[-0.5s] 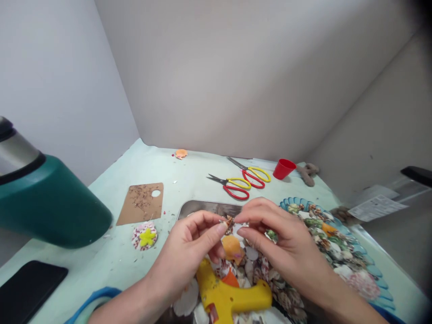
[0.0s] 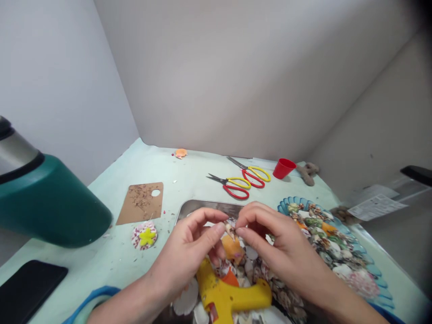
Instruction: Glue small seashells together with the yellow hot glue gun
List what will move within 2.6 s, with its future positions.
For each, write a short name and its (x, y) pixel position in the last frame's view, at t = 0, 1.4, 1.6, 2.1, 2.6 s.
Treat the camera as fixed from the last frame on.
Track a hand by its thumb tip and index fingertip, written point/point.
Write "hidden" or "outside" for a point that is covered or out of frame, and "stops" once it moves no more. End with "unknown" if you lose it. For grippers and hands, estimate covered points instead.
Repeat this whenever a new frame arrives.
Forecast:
small whitish seashell: (225, 225) (224, 223) (226, 225) (226, 232) (227, 239)
small brown striped seashell: (232, 226) (231, 225) (232, 227) (233, 235) (232, 237)
left hand: (228, 223)/(228, 223) (229, 223)/(226, 223) (230, 225)/(225, 228) (230, 228)/(228, 238) (232, 233)/(230, 240)

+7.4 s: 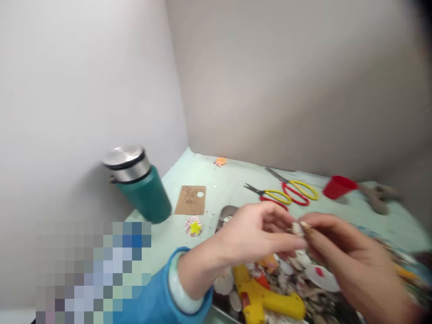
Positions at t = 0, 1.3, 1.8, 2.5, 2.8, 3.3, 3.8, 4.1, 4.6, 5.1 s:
small brown striped seashell: (306, 229) (291, 229) (290, 231) (292, 231) (293, 232) (293, 232) (289, 229) (287, 225) (288, 226) (291, 227)
left hand: (319, 245)/(299, 228) (295, 231)/(314, 236) (292, 229)/(316, 230) (292, 230)/(312, 225) (294, 230)/(319, 232) (292, 230)/(312, 226) (295, 229)/(312, 220) (300, 228)/(309, 215) (304, 230)/(309, 220) (302, 234)/(324, 224)
right hand: (305, 230)/(303, 226) (314, 237)/(309, 229) (314, 235)/(310, 227) (315, 238)/(313, 229) (317, 239)/(315, 230) (314, 238)/(310, 227) (325, 239)/(316, 235) (315, 233)/(316, 239) (308, 233)/(314, 235) (310, 232)/(314, 232)

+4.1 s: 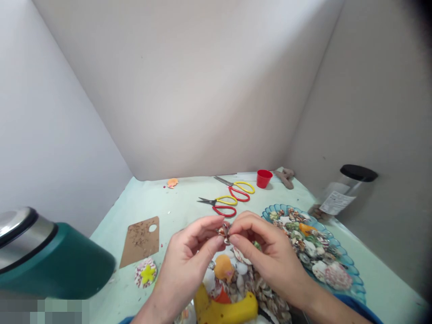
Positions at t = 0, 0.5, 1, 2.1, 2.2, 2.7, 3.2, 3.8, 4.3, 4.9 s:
yellow hot glue gun: (220, 311) (220, 311) (220, 311) (220, 311) (220, 311) (220, 311) (220, 311) (220, 311) (218, 291) (234, 235)
small whitish seashell: (222, 231) (223, 234) hidden (221, 228) (220, 227) (220, 229) (222, 229) (209, 222) (194, 245) (191, 246)
small brown striped seashell: (227, 232) (228, 232) (230, 232) (227, 231) (228, 231) (229, 234) (230, 229) (209, 241) stops
left hand: (222, 237)/(227, 222) (227, 237)/(231, 225) (226, 242)/(237, 226) (224, 233)/(225, 226) (223, 232)/(225, 225) (221, 232)/(220, 221) (227, 231)/(219, 235) (215, 225)/(209, 225) (198, 249)/(192, 248) (193, 246)/(191, 245)
right hand: (233, 237)/(233, 242) (228, 239)/(234, 238) (228, 238)/(235, 235) (229, 239)/(226, 231) (229, 237)/(225, 229) (230, 231)/(221, 228) (231, 225)/(225, 226) (228, 286)/(230, 276) (238, 300)/(234, 297) (241, 247)/(250, 263)

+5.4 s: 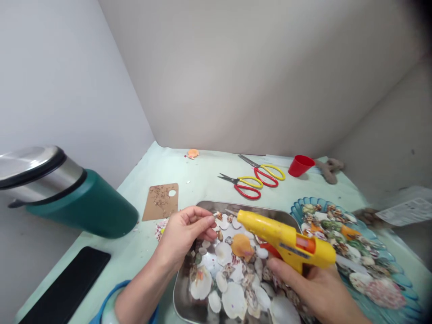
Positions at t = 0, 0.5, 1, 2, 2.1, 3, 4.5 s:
yellow hot glue gun: (287, 241) (275, 245) (271, 250) (271, 249) (271, 249) (271, 256) (270, 254)
right hand: (265, 255)/(259, 254) (258, 259)/(252, 243) (256, 267)/(250, 260) (255, 263)/(250, 264) (256, 261)/(250, 261) (261, 265)/(254, 257) (260, 261)/(253, 252)

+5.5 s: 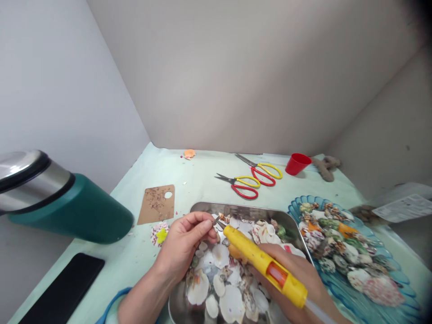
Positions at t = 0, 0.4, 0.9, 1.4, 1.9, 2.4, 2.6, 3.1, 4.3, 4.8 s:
yellow hot glue gun: (265, 264) (265, 267) (266, 264) (267, 262) (268, 260) (266, 263) (266, 263) (269, 263) (232, 289) (232, 289)
small whitish seashell: (215, 219) (215, 219) (215, 219) (215, 219) (215, 219) (215, 219) (215, 219) (211, 219) (204, 217) (209, 221)
left hand: (213, 221)/(214, 222) (214, 221)/(215, 222) (214, 222)/(215, 223) (214, 222)/(215, 223) (213, 222)/(215, 223) (214, 222)/(214, 224) (214, 223)/(215, 224) (211, 219)/(211, 219) (203, 217)/(206, 218) (207, 220)/(210, 222)

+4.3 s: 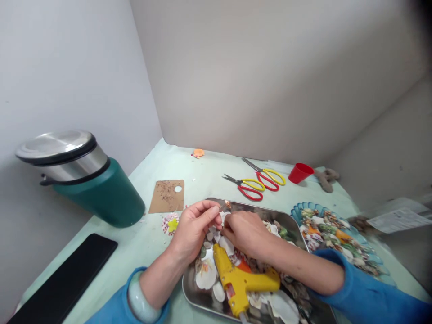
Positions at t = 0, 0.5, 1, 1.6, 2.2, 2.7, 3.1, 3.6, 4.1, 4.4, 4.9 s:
small whitish seashell: (220, 208) (225, 212) (227, 213) (226, 213) (226, 213) (226, 214) (234, 221) (258, 206) stops
small brown striped seashell: (227, 204) (227, 204) (227, 204) (227, 204) (227, 204) (227, 204) (246, 220) (270, 209) stops
small cream seashell: hidden (253, 212) (240, 220) (231, 213) (229, 212) (229, 213) (237, 223) (262, 209) stops
left hand: (220, 208)/(221, 209) (225, 211)/(226, 213) (225, 212)/(227, 214) (225, 212)/(228, 215) (225, 213)/(227, 216) (225, 214)/(227, 216) (234, 220)/(236, 224) (255, 201)/(264, 214) (267, 207)/(265, 216) (266, 207)/(265, 216) (265, 205)/(264, 207)
right hand: (227, 227)/(231, 235) (256, 215)/(256, 218) (245, 223)/(238, 220) (238, 221)/(237, 225) (236, 220)/(233, 222) (259, 213)/(254, 210) (248, 223)/(243, 221) (269, 211)/(268, 216) (272, 212)/(269, 218) stops

